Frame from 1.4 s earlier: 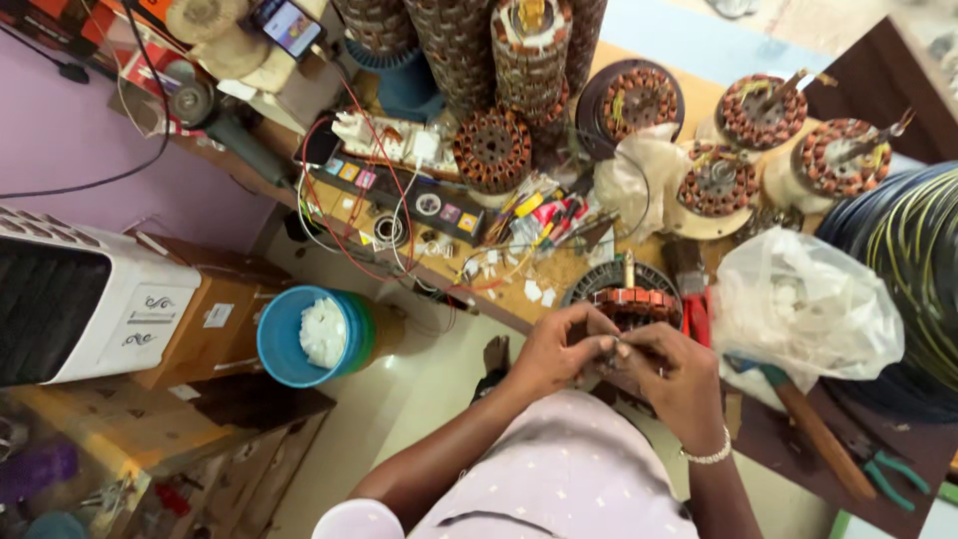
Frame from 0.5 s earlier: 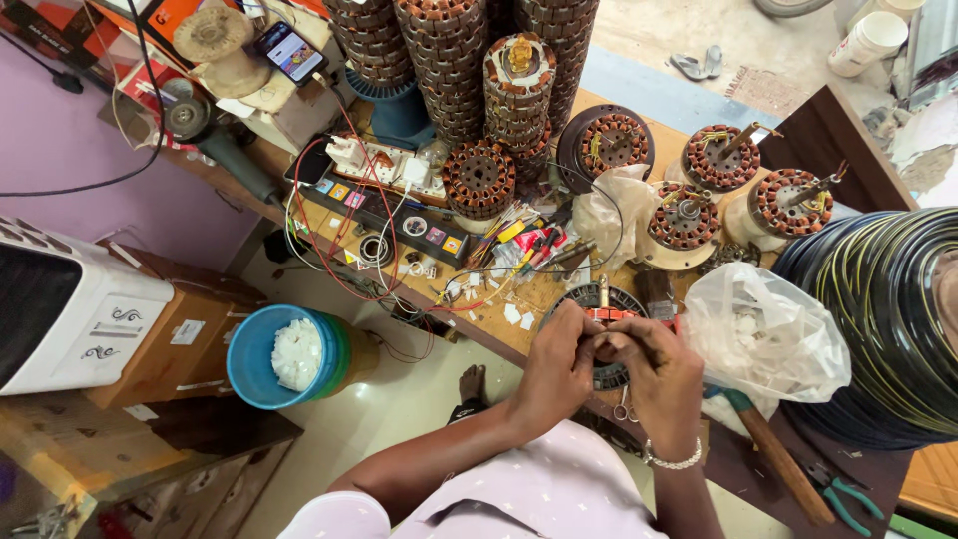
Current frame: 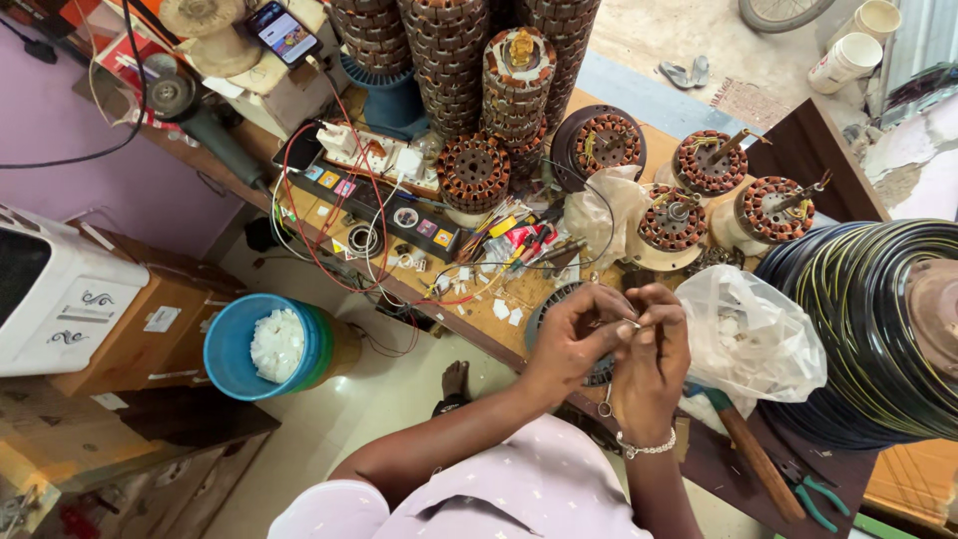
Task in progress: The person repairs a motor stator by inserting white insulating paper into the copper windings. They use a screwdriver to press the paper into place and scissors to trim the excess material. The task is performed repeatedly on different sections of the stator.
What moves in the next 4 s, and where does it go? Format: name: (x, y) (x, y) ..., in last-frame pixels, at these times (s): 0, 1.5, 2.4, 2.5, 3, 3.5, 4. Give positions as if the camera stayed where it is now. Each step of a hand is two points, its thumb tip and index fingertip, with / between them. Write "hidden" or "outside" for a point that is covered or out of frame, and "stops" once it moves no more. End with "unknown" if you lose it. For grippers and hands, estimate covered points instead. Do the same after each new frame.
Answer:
small white insulating paper piece: (635, 323) (620, 343) (623, 374) (623, 378) (625, 395) (651, 332) (626, 324)
left hand: (628, 323)/(626, 313) (612, 347)/(608, 342) (610, 351)/(607, 337) (608, 357)/(605, 344) (615, 401)/(617, 378) (613, 361)/(622, 315) (613, 330)/(625, 295)
right hand: (643, 324)/(642, 320) (627, 356)/(633, 344) (624, 348)/(631, 339) (617, 360)/(624, 347) (632, 395)/(631, 396) (656, 334)/(665, 333) (633, 325)/(637, 323)

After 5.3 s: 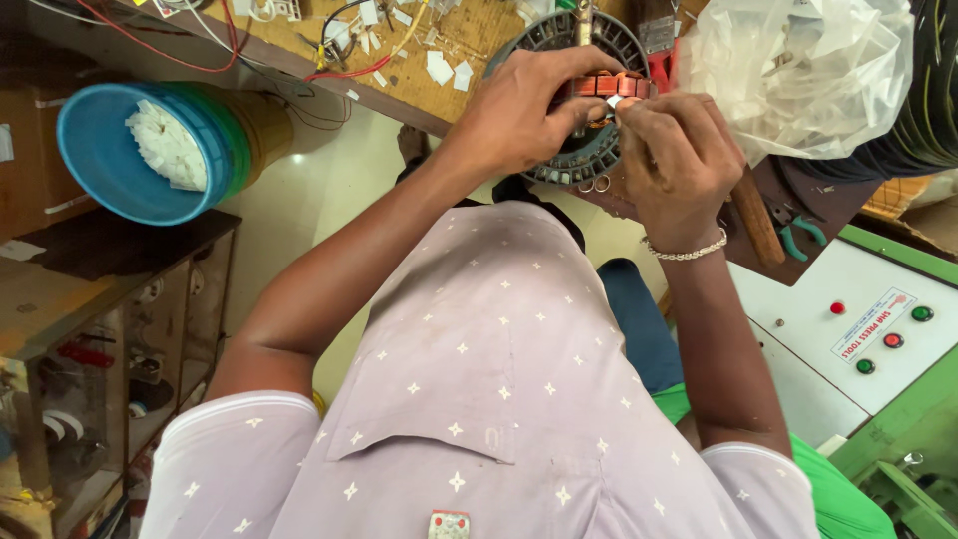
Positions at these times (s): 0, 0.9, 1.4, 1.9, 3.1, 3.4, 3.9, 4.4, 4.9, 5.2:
copper-wound motor stator with shaft: (603, 94) (607, 90) (600, 98) (573, 126) (538, 128) (547, 131) (570, 96) (593, 107) (582, 117) (601, 116)
left hand: (594, 109)/(610, 64) (603, 105)/(605, 74) (600, 111)/(607, 76) (566, 166)/(576, 93) (554, 167)/(532, 123) (556, 162)/(539, 116) (558, 111)/(559, 60) (595, 126)/(618, 72) (552, 149)/(554, 79) (445, 163)/(433, 91)
right hand: (624, 111)/(631, 113) (615, 109)/(608, 98) (619, 115)/(620, 108) (573, 140)/(598, 95) (544, 161)/(565, 125) (555, 169)/(591, 106) (591, 142)/(627, 97) (611, 134)/(622, 112) (629, 145)/(630, 131) (604, 193)/(625, 185)

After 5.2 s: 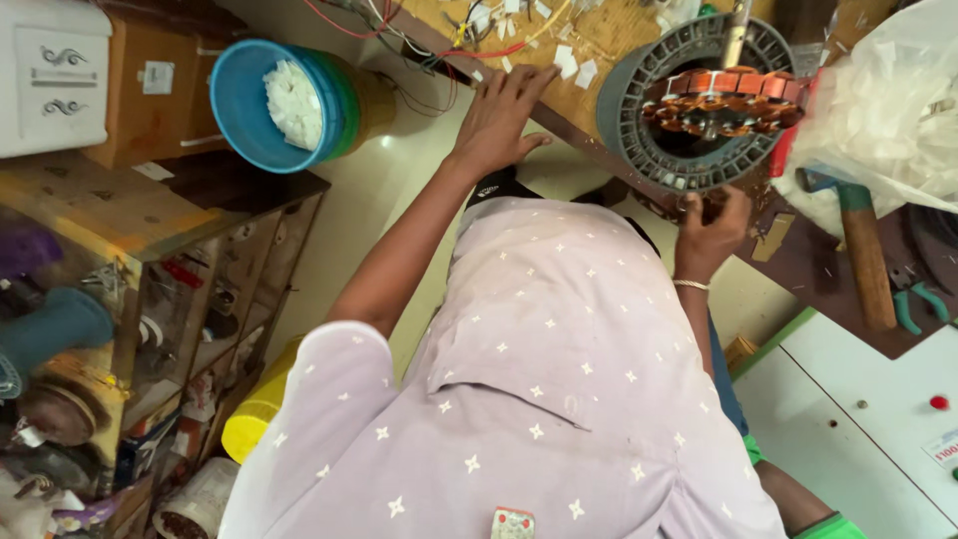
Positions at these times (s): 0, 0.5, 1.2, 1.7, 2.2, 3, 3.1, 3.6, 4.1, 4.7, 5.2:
steel scissors: (695, 202) (706, 194) (714, 212) (800, 197) (731, 141) (770, 146) (815, 146) (793, 183) (755, 144) (735, 142) (745, 146)
small white insulating paper piece: (566, 61) (559, 98) (598, 70) (773, 66) (743, 68) (737, 23) (743, 50) (760, 103) (795, 50) (767, 52) (788, 66)
left hand: (548, 139)/(555, 68) (544, 124)/(560, 99) (582, 62)/(582, 58) (722, 52)/(730, 39) (721, 54)/(724, 50) (710, 30)/(714, 20) (713, 58)/(721, 48) (729, 72)/(739, 59) (758, 35)/(761, 38) (746, 31)/(745, 44) (754, 45)/(751, 60)
right hand: (696, 195)/(719, 190) (703, 206)/(721, 193) (680, 231)/(738, 196) (677, 277)/(681, 215) (655, 251)/(645, 203) (680, 243)/(666, 196) (698, 227)/(692, 176) (671, 240)/(676, 172) (663, 257)/(647, 188) (651, 248)/(650, 209) (659, 252)/(648, 195)

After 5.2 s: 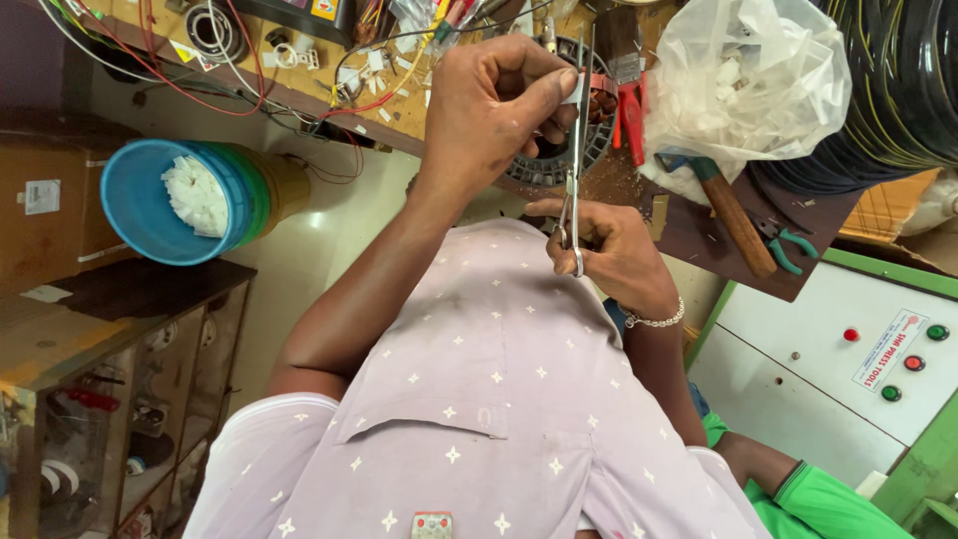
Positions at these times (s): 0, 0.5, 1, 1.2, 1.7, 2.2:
steel scissors: (576, 157) (580, 159) (591, 192) stops
small white insulating paper piece: (573, 88) (565, 85) (551, 162) (556, 173) (592, 176) (586, 147)
left hand: (566, 74)/(570, 86) (556, 76)/(560, 81) (540, 156)/(544, 149) (552, 166)/(555, 161) (583, 172)/(582, 174) (574, 148)/(569, 145)
right hand: (555, 263)/(534, 214) (563, 246)/(555, 219) (590, 210)/(604, 196) (631, 184)/(629, 165) (592, 177)/(604, 179) (592, 153)/(601, 150)

